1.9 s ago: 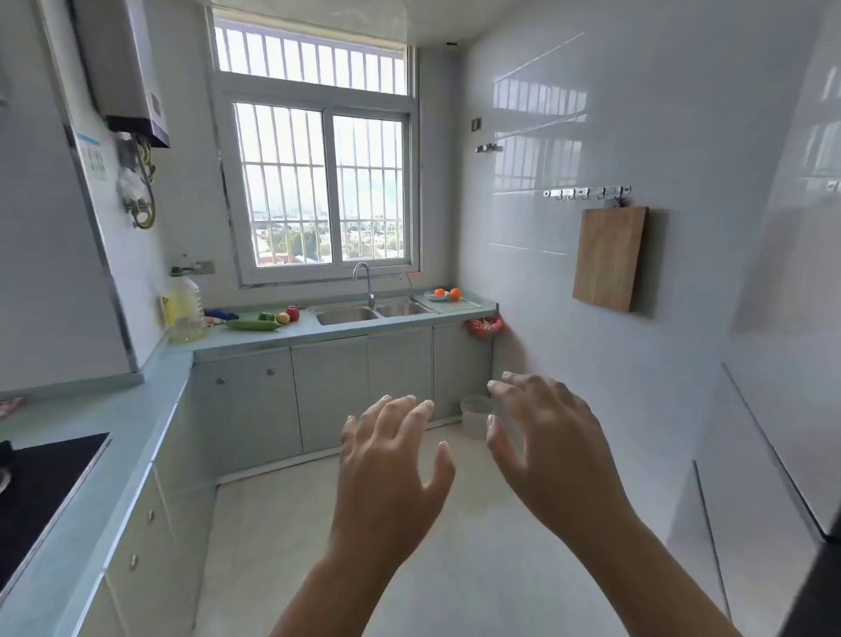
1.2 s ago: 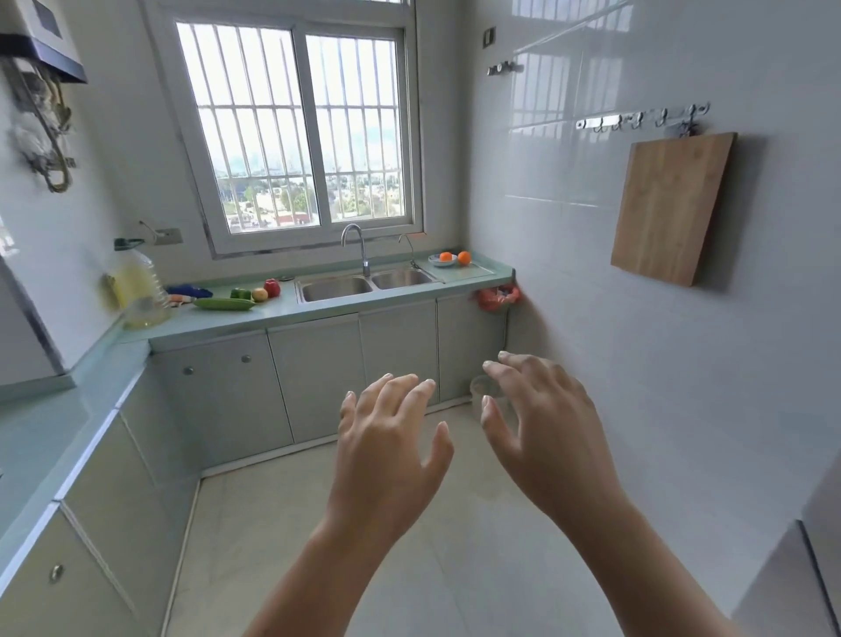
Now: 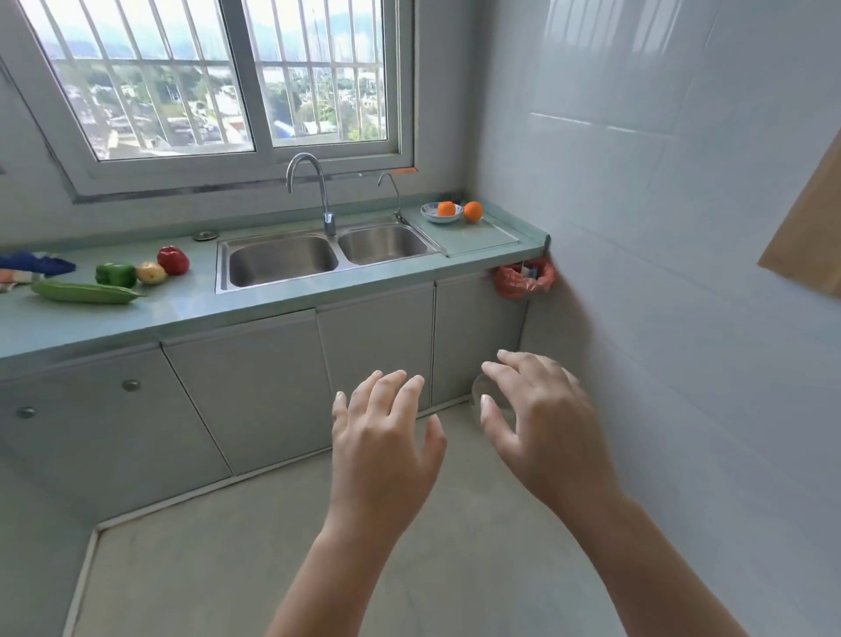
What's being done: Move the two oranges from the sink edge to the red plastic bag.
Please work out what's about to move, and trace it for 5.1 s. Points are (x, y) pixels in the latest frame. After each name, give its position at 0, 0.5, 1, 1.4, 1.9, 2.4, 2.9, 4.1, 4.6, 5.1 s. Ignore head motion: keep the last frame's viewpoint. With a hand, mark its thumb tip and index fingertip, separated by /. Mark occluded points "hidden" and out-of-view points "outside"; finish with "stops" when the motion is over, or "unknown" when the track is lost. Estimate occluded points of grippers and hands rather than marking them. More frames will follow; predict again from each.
small orange: (445, 209) (445, 209) (445, 209) (445, 209) (445, 209) (445, 209) (445, 209) (437, 197) (419, 192) (412, 208)
large orange: (473, 211) (473, 211) (473, 211) (473, 211) (473, 211) (473, 211) (473, 211) (464, 199) (438, 190) (434, 200)
left hand: (431, 416)/(416, 389) (484, 253)/(473, 245) (472, 231)/(466, 229) (436, 205)/(432, 204) (438, 202)/(436, 204) (447, 192)/(445, 192) (447, 199)/(445, 199) (445, 195)/(437, 189) (428, 189)/(416, 182) (425, 205)/(409, 197)
right hand: (490, 394)/(491, 370) (524, 241)/(523, 237) (504, 224)/(506, 224) (463, 202)/(466, 198) (458, 194)/(461, 195) (468, 193)/(470, 192) (469, 207)/(473, 201) (458, 203)/(464, 189) (434, 195)/(434, 180) (430, 209)/(430, 187)

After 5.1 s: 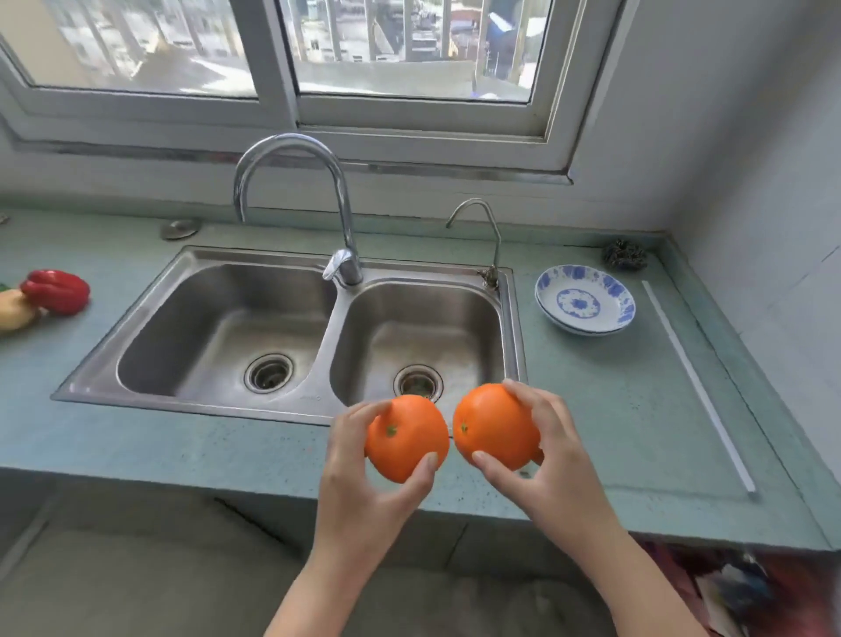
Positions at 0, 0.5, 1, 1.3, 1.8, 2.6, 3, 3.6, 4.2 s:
small orange: (407, 439) outside outside hidden hidden hidden hidden hidden hidden
large orange: (497, 427) outside outside hidden hidden hidden hidden hidden hidden
left hand: (440, 465)/(402, 407) outside unknown
right hand: (468, 458)/(498, 387) outside outside unknown

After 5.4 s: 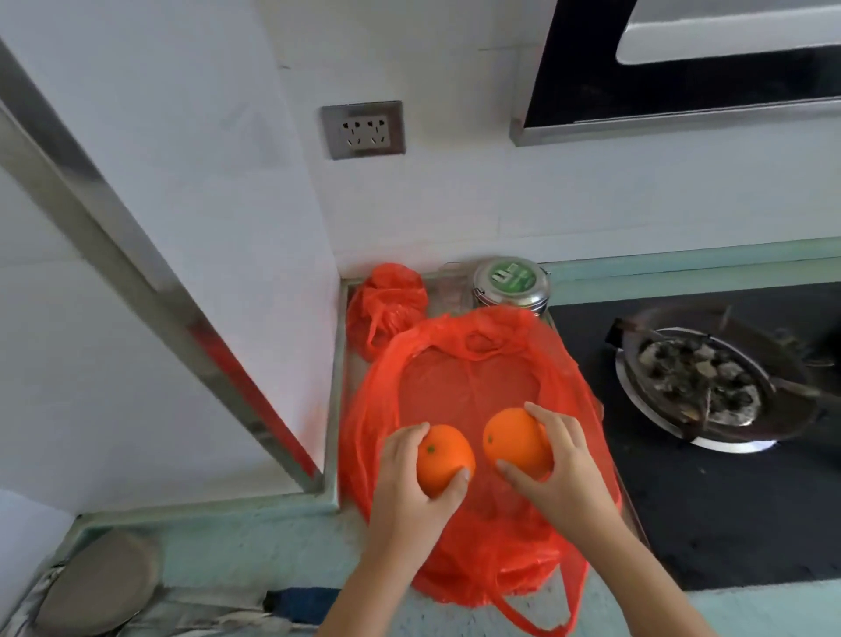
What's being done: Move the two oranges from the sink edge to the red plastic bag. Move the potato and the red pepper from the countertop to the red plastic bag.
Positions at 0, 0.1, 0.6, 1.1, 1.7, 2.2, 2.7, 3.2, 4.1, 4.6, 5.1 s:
small orange: (444, 460) (450, 441) (461, 393) (463, 362) (460, 369) (460, 369) (460, 369) (460, 369) hidden hidden hidden
large orange: (518, 443) (516, 433) (507, 392) (508, 360) (509, 363) (509, 363) (509, 363) (509, 363) hidden hidden hidden
left hand: (468, 472)/(435, 423) (471, 451)/(443, 410) (479, 395)/(455, 371) (481, 362)/(453, 338) (480, 372)/(448, 337) (488, 437)/(473, 398) (518, 586)/(505, 524) outside unknown
right hand: (497, 462)/(521, 398) (494, 451)/(518, 392) (489, 401)/(510, 356) (491, 367)/(513, 327) (494, 374)/(514, 335) (515, 427)/(525, 393) (547, 599)/(563, 544) outside unknown

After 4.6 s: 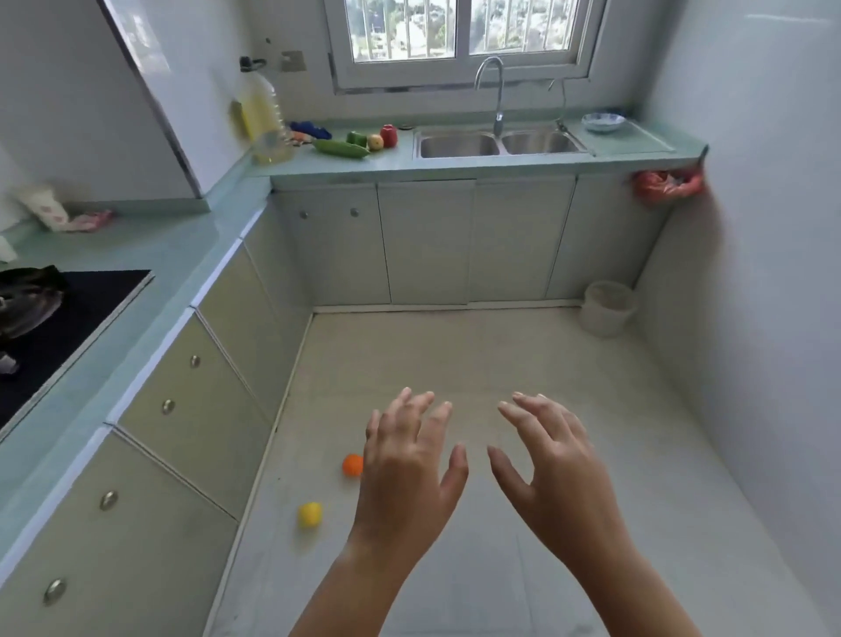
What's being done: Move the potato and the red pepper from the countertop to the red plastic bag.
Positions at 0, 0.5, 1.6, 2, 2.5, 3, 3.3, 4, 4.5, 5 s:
left hand: (456, 443)/(445, 410) (465, 280)/(459, 270) (451, 141)/(446, 139) (420, 137)/(415, 137) (363, 118)/(359, 119) (354, 121)/(352, 123) (365, 122)/(363, 124) (382, 135)/(378, 133) (384, 139)/(378, 135) (383, 131)/(376, 127)
right hand: (494, 444)/(503, 408) (493, 280)/(503, 268) (464, 137)/(467, 137) (430, 134)/(431, 135) (372, 113)/(374, 109) (372, 121)/(374, 114) (380, 121)/(382, 113) (384, 131)/(387, 124) (381, 135)/(385, 128) (382, 130)/(386, 120)

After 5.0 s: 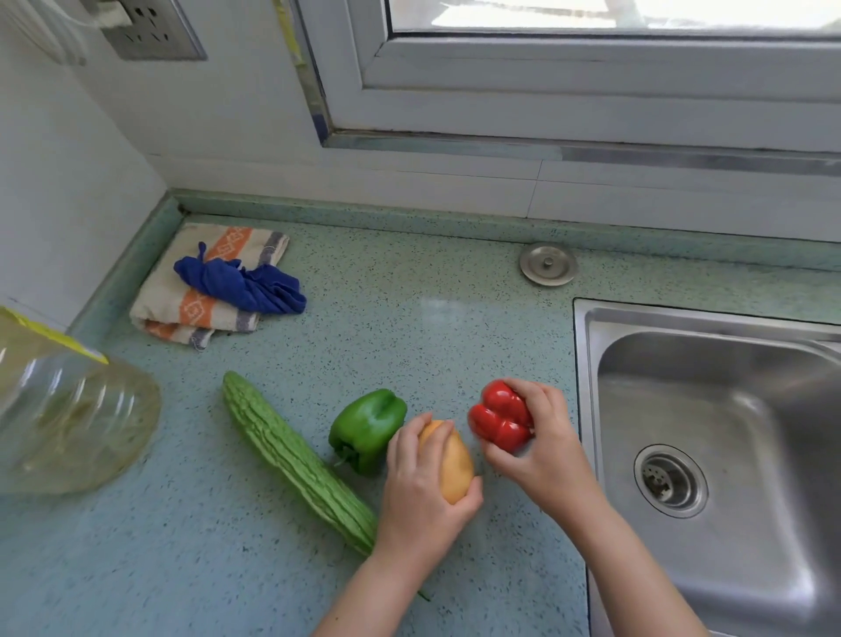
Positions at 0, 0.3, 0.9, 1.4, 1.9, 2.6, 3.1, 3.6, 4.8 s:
potato: (448, 461) (386, 503) outside hidden hidden hidden hidden hidden hidden
red bell pepper: (503, 415) (466, 436) outside hidden hidden hidden hidden hidden hidden
left hand: (480, 477)/(453, 421) (423, 516)/(385, 450) outside unknown
right hand: (476, 439)/(496, 381) (440, 474)/(452, 403) outside unknown

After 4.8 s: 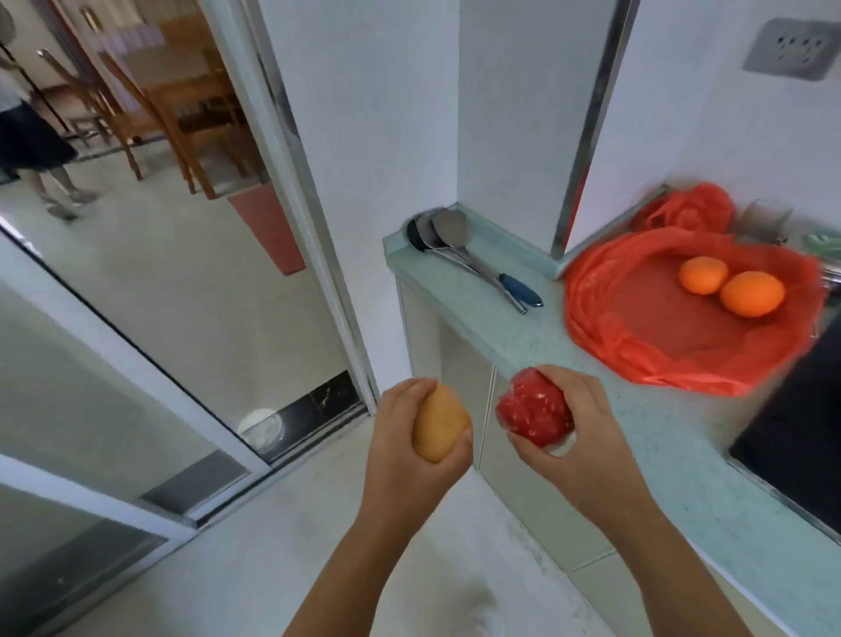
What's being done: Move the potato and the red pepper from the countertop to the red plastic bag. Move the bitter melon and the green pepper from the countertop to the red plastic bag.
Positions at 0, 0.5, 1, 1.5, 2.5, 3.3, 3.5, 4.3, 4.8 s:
potato: (440, 422) (573, 320) (640, 278) (669, 287) (679, 294) (670, 295) stops
red bell pepper: (535, 407) (673, 336) (713, 308) (715, 309) (725, 308) stops
left hand: (477, 438)/(447, 382) (603, 321)/(593, 279) (662, 273)/(666, 247) (688, 279)/(694, 263) (708, 285)/(702, 269) (709, 283)/(715, 265) (722, 295)/(737, 276) (762, 442)/(807, 439) outside
right hand: (504, 441)/(528, 373) (638, 349)/(681, 301) (680, 307)/(733, 278) (691, 299)/(741, 283) (699, 294)/(760, 288) (721, 299)/(787, 292) (735, 313)/(796, 306) (755, 473)/(828, 496) outside

